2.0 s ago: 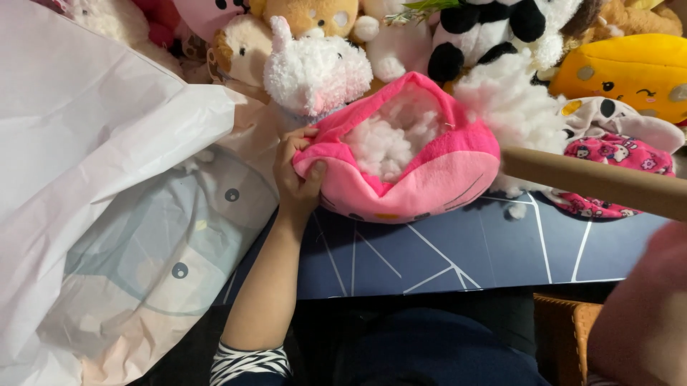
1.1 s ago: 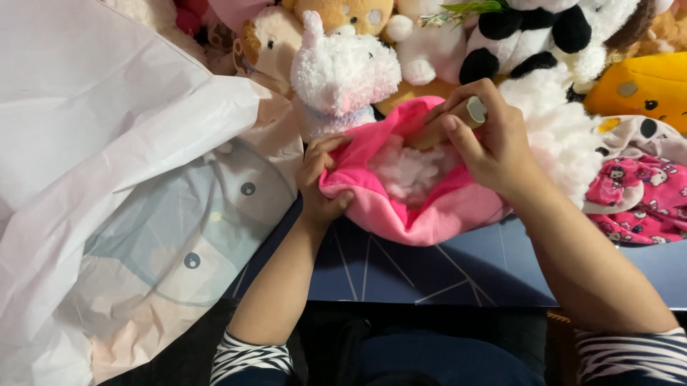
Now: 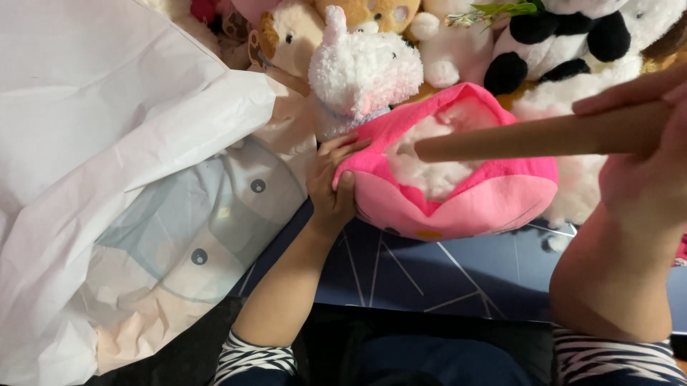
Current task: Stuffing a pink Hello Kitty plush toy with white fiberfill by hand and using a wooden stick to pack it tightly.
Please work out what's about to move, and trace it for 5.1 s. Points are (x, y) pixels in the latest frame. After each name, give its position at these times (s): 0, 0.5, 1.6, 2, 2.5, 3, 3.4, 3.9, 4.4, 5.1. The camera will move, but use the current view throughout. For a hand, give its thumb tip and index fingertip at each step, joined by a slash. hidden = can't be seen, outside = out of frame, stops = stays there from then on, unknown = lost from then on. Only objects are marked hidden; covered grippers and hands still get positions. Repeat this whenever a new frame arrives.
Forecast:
pink Hello Kitty plush: (449, 172) (444, 160) (451, 160) (444, 165) (452, 164) (451, 157) (452, 161) (451, 170) (437, 176) (445, 172)
wooden stick: (553, 136) (412, 176) (592, 147) (481, 127) (578, 141) (436, 179) (535, 117) (435, 156) (508, 172) (618, 151)
left hand: (347, 169)/(368, 150) (336, 168)/(366, 145) (382, 168)/(369, 163) (386, 170)/(374, 166) (389, 169)/(374, 162) (400, 180)/(380, 175) (389, 173)/(368, 113) (376, 165)/(388, 145) (359, 154)/(364, 155) (354, 155)/(356, 153)
right hand: (673, 87)/(657, 93) (389, 172)/(398, 170) (636, 138)/(668, 119) (468, 114)/(486, 115) (670, 126)/outside (424, 189)/(441, 184) (592, 104)/(618, 87) (424, 163)/(438, 147) (505, 186)/(509, 163) (629, 160)/outside

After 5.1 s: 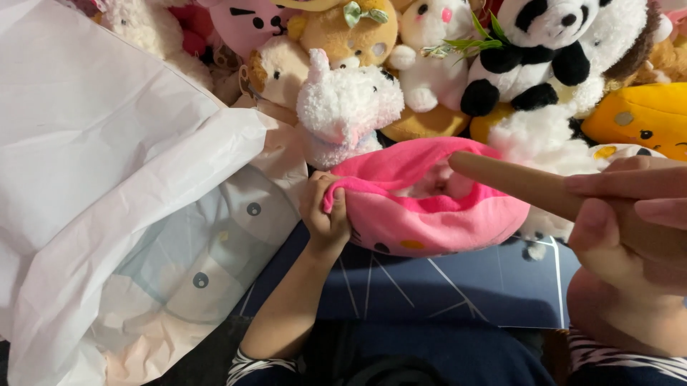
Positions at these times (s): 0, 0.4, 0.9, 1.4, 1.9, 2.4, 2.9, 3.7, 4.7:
pink Hello Kitty plush: (427, 202) (424, 205) (428, 203) (430, 201) (437, 195) (429, 192) (422, 194) (423, 182) (405, 191)
wooden stick: (569, 199) (456, 153) (472, 158) (529, 137) (390, 184) (501, 162) (396, 209) (417, 190) (494, 191)
left hand: (343, 188)/(345, 185) (345, 194)/(349, 198) (342, 202)/(356, 195) (343, 190)/(350, 184) (353, 200)/(367, 182) (362, 194)/(353, 161) (321, 174)/(328, 187) (334, 169)/(342, 155) (312, 176)/(339, 174)
right hand: (580, 205)/(647, 201) (440, 158)/(445, 139) (457, 141)/(471, 133) (567, 104)/(606, 92) (373, 177)/(380, 175) (523, 139)/(561, 100) (378, 198)/(386, 201) (407, 207)/(412, 196) (485, 204)/(483, 228)

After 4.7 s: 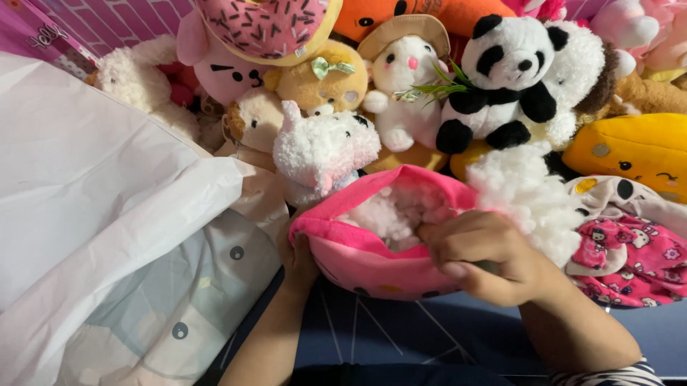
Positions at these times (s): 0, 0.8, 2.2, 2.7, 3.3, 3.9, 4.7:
pink Hello Kitty plush: (389, 238) (401, 241) (409, 240) (417, 230) (405, 239) (424, 241) (400, 258)
wooden stick: (459, 252) (506, 226) (471, 243) (410, 262) (457, 214) (409, 258) (481, 241)
left hand: (294, 231)/(323, 224) (300, 242)/(316, 215) (359, 289)/(351, 285) (356, 271)/(344, 274) (340, 265)/(319, 204) (332, 239)/(351, 222) (316, 238)/(332, 231)
right hand: (448, 269)/(454, 288) (598, 218)/(597, 238) (552, 204)/(543, 223) (381, 273)/(404, 276) (489, 220)/(490, 225) (377, 256)/(391, 270) (473, 248)/(505, 263)

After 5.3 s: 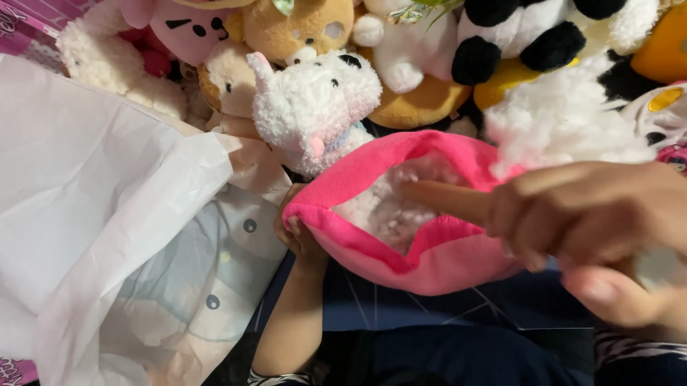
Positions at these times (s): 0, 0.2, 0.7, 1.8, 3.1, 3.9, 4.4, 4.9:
pink Hello Kitty plush: (410, 217) (422, 215) (417, 215) (417, 209) stops
wooden stick: (531, 223) (589, 212) (475, 152) (532, 192) (486, 124) (484, 159) (403, 224) (431, 195)
left hand: (295, 215)/(321, 190) (296, 227)/(325, 194) (300, 227)/(319, 208) (302, 217)/(316, 206) (318, 225)/(330, 183) (311, 212)/(299, 171) (335, 220)/(335, 189) (304, 212)/(317, 180)
right hand: (566, 278)/(591, 287) (583, 233)/(579, 272) (433, 161)/(458, 170) (504, 186)/(507, 180) (495, 97)/(501, 98) (507, 138)/(507, 128) (390, 244)/(385, 231) (463, 191)/(451, 189)

